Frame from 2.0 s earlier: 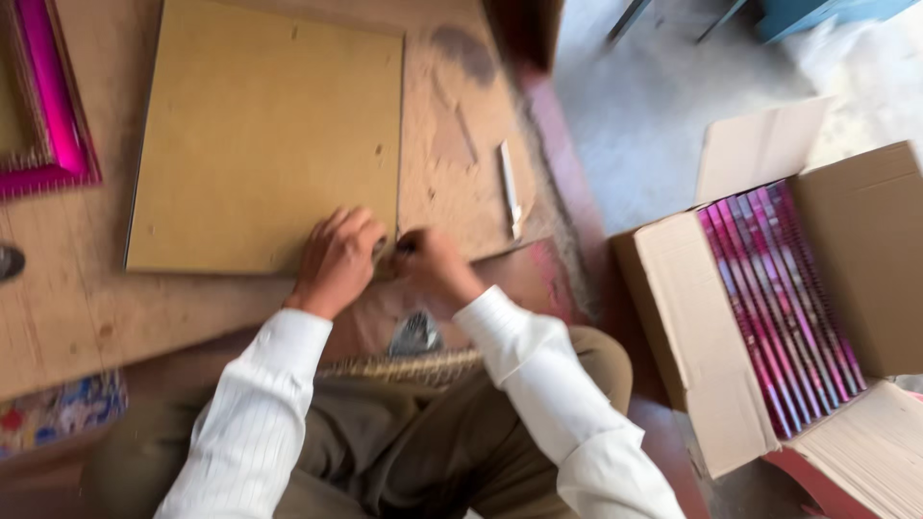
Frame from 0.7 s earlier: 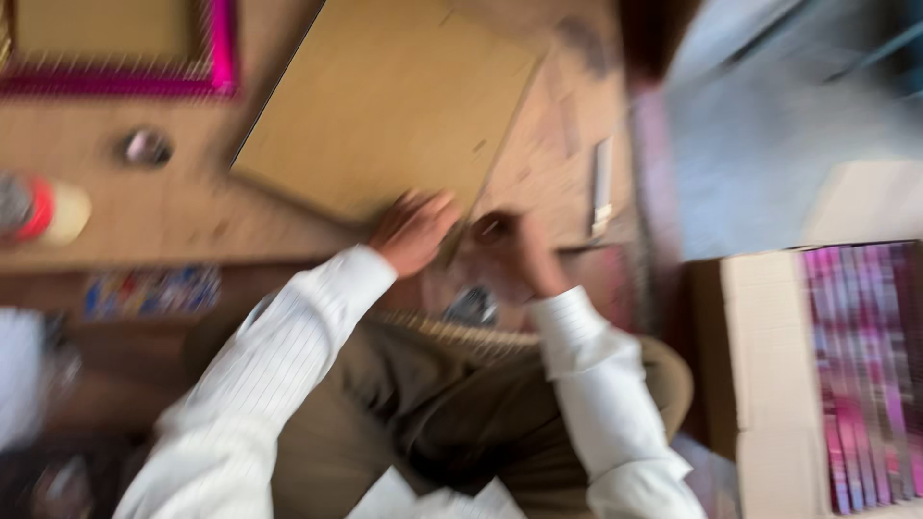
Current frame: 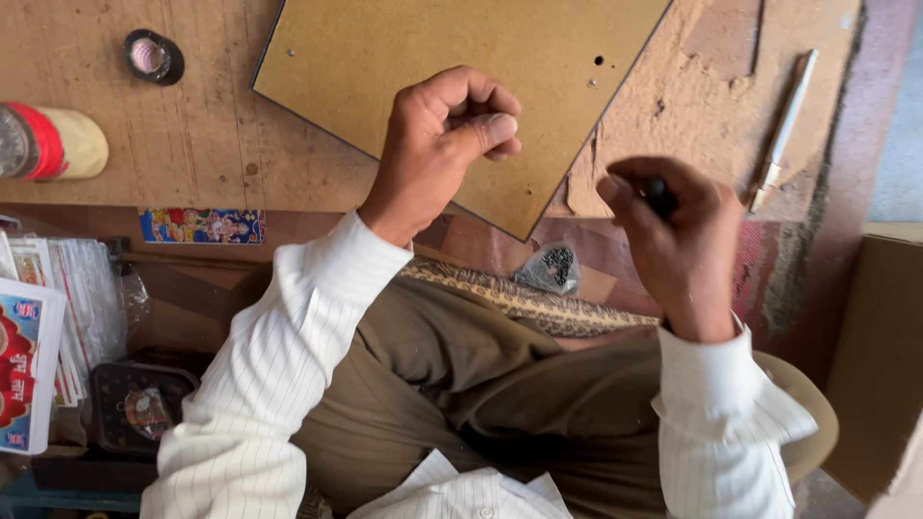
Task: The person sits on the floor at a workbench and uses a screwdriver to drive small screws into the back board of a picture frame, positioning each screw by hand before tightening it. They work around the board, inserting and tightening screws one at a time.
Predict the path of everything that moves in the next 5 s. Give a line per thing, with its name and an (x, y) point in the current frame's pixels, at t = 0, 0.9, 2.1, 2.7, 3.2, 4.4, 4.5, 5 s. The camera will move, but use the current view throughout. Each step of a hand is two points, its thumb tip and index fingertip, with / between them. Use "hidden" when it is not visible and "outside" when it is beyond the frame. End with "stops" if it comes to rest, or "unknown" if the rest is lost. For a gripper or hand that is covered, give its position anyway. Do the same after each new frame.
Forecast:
black-handled screwdriver: (658, 195) (627, 316) hidden (613, 231) (613, 215) (593, 213) (594, 210) (608, 204)
small screw: hidden (573, 274) hidden hidden hidden (558, 185) stops
left hand: (510, 119)/(508, 114) (560, 272)/(564, 269) (471, 31)/(462, 66) (555, 120)/(548, 116) (558, 144)/(547, 132) (549, 166)/(545, 173) (549, 165)/(546, 172) (553, 163)/(550, 167)
right hand: (610, 182)/(617, 173) (587, 279)/(590, 254) (514, 260)/(479, 250) (571, 227)/(567, 215) (567, 205)/(574, 190) (568, 200)/(567, 189) (567, 198)/(568, 189) (569, 195)/(577, 188)

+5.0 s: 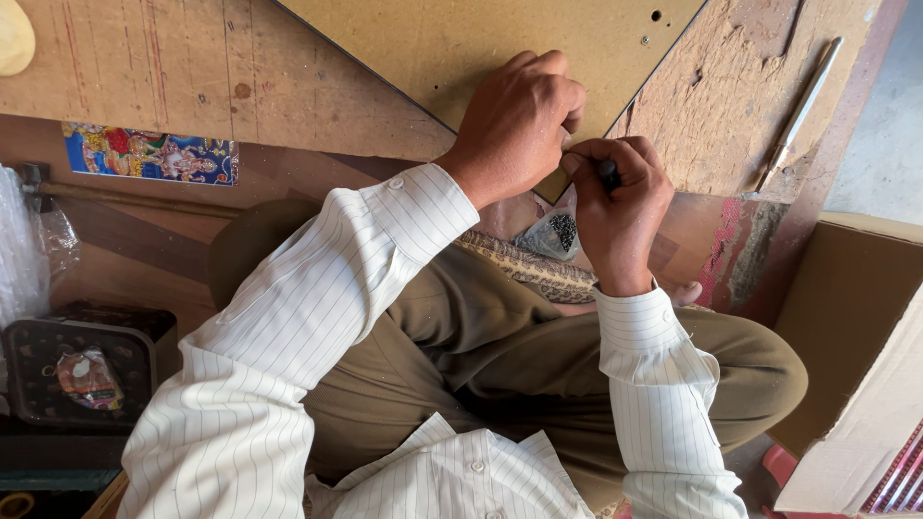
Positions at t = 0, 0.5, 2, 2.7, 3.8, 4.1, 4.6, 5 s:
black-handled screwdriver: (607, 173) (611, 176) (616, 163) (621, 145) (664, 146) (640, 148) stops
small screw: (565, 150) (568, 151) (565, 144) hidden hidden (566, 118) stops
left hand: (555, 125)/(554, 129) (557, 128)/(556, 136) (554, 127)/(556, 131) (549, 108)/(555, 108) (554, 109)/(559, 121) stops
right hand: (569, 160)/(579, 154) (571, 166)/(576, 154) (574, 154)/(577, 148) (593, 133)/(601, 120) (662, 144)/(731, 111) (644, 149)/(705, 120) (637, 156)/(687, 122) (639, 153)/(679, 128)

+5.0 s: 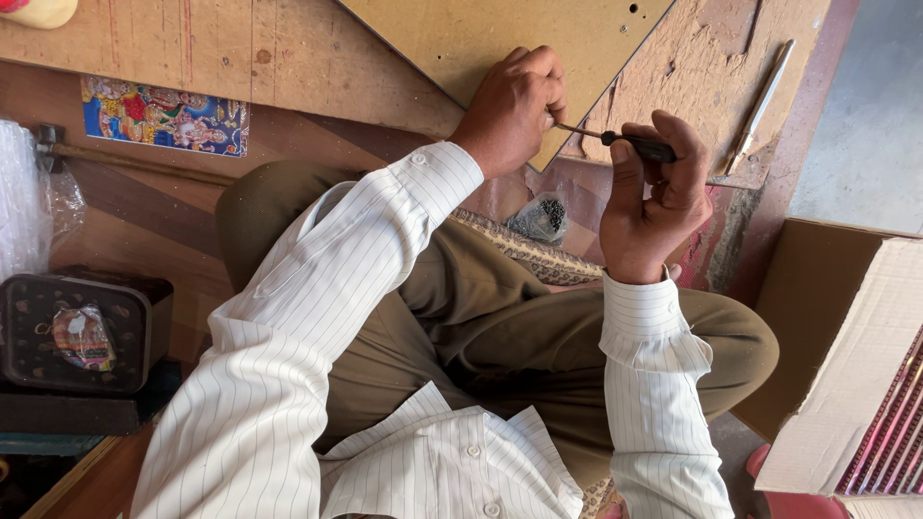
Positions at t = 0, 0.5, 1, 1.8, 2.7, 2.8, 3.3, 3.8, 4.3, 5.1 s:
left hand: (548, 119)/(550, 124) (550, 119)/(550, 124) (552, 120)/(551, 124) (540, 110)/(547, 125) (541, 109)/(550, 127) (543, 109)/(552, 127) (564, 114)/(571, 127) (572, 114)/(579, 128) (581, 119)/(586, 135) (577, 118)/(587, 129)
right hand: (622, 143)/(657, 118) (623, 143)/(657, 117) (626, 142)/(661, 117) (618, 139)/(649, 129) (618, 147)/(634, 141) (619, 148)/(632, 145) (624, 174)/(614, 152) (625, 156)/(616, 153) (634, 168)/(631, 153) (646, 149)/(632, 137)

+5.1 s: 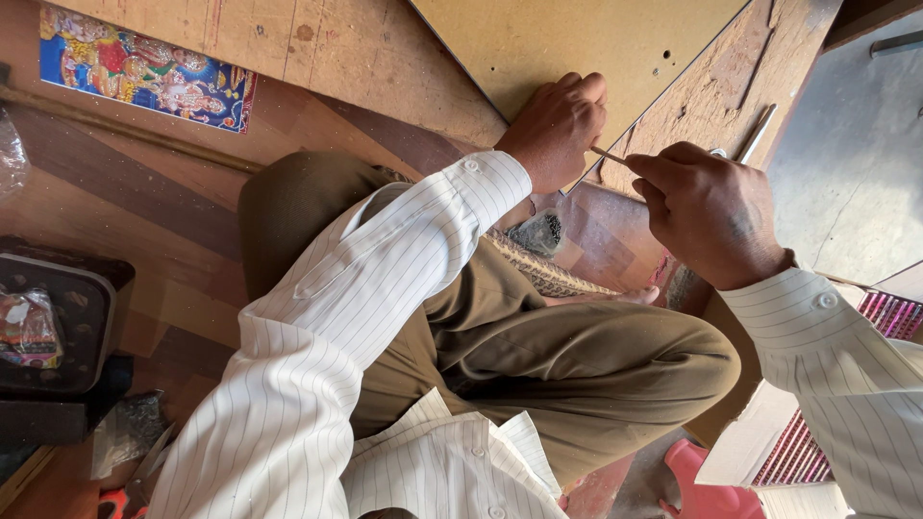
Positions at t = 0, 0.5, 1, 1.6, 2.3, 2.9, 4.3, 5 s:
black-handled screwdriver: (630, 164) (625, 165) (626, 165) (620, 166) (626, 166) (658, 141) (624, 126) (610, 215)
left hand: (571, 137)/(580, 149) (579, 136)/(579, 152) (577, 137)/(584, 147) (574, 137)/(586, 142) (583, 140)/(591, 152) (610, 149)/(606, 141) (557, 114)/(565, 125) (559, 115)/(559, 111)
right hand: (640, 178)/(627, 165) (642, 182)/(621, 170) (650, 182)/(623, 168) (629, 176)/(617, 171) (632, 181)/(622, 170) (707, 58)/(716, 45) (615, 126)/(646, 73) (621, 206)/(644, 172)

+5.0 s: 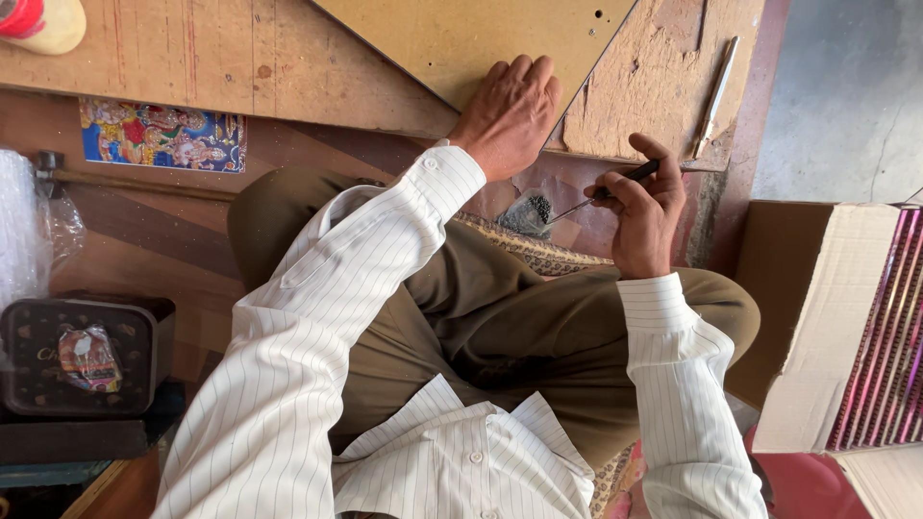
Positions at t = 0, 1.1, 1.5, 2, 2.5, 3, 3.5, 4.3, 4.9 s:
picture frame with brown back board: (483, 32) (483, 32) (483, 32) (483, 32) (487, 25) (509, 11) outside outside outside
black-handled screwdriver: (609, 189) (608, 152) (596, 159) (565, 171) (568, 172) (602, 152) (597, 148) (589, 140) (579, 190)
left hand: (537, 104)/(536, 101) (527, 119)/(517, 103) (534, 104)/(519, 88) (513, 76)/(502, 54) (415, 7)/outside (360, 36)/outside (495, 121)/(510, 123) (518, 130)/(511, 129) (560, 99)/(553, 98)
right hand: (617, 178)/(633, 139) (571, 137)/(573, 135) (562, 147)/(564, 149) (529, 161)/(537, 158) (533, 161)/(537, 155) (579, 133)/(583, 132) (501, 153)/(514, 130) (614, 154)/(621, 141) (573, 197)/(582, 184)

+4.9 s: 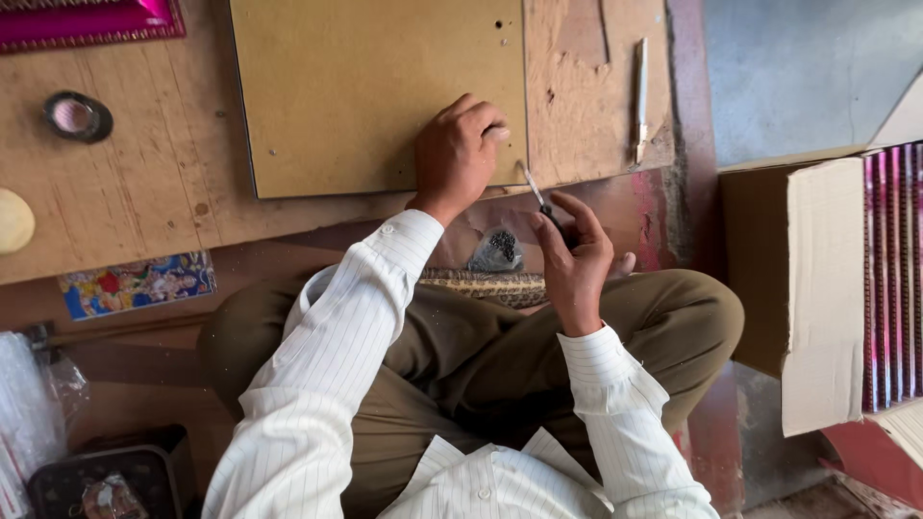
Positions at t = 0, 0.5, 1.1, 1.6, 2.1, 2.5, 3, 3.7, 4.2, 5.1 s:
picture frame with brown back board: (378, 79) (378, 79) (378, 79) (378, 79) (378, 79) (378, 79) (378, 79) (378, 79) (366, 99) (365, 117)
black-handled screwdriver: (545, 209) (540, 193) (511, 170) (517, 161) (522, 155) (549, 153) (542, 148) (563, 141) (525, 148) (506, 203)
left hand: (501, 130)/(494, 131) (509, 140)/(500, 142) (489, 140)/(489, 139) (489, 144)/(497, 139) (493, 144)/(504, 130) (510, 133)/(509, 117) (507, 118)/(506, 108) (503, 127)/(507, 104) (489, 138)/(488, 128) (484, 129)/(478, 126)
right hand: (540, 217)/(547, 202) (537, 205)/(538, 183) (512, 190)/(511, 172) (518, 189)/(521, 168) (533, 176)/(529, 159) (554, 167)/(549, 154) (558, 168)/(550, 153) (568, 151)/(565, 136) (513, 149)/(525, 153) (535, 209)/(522, 192)

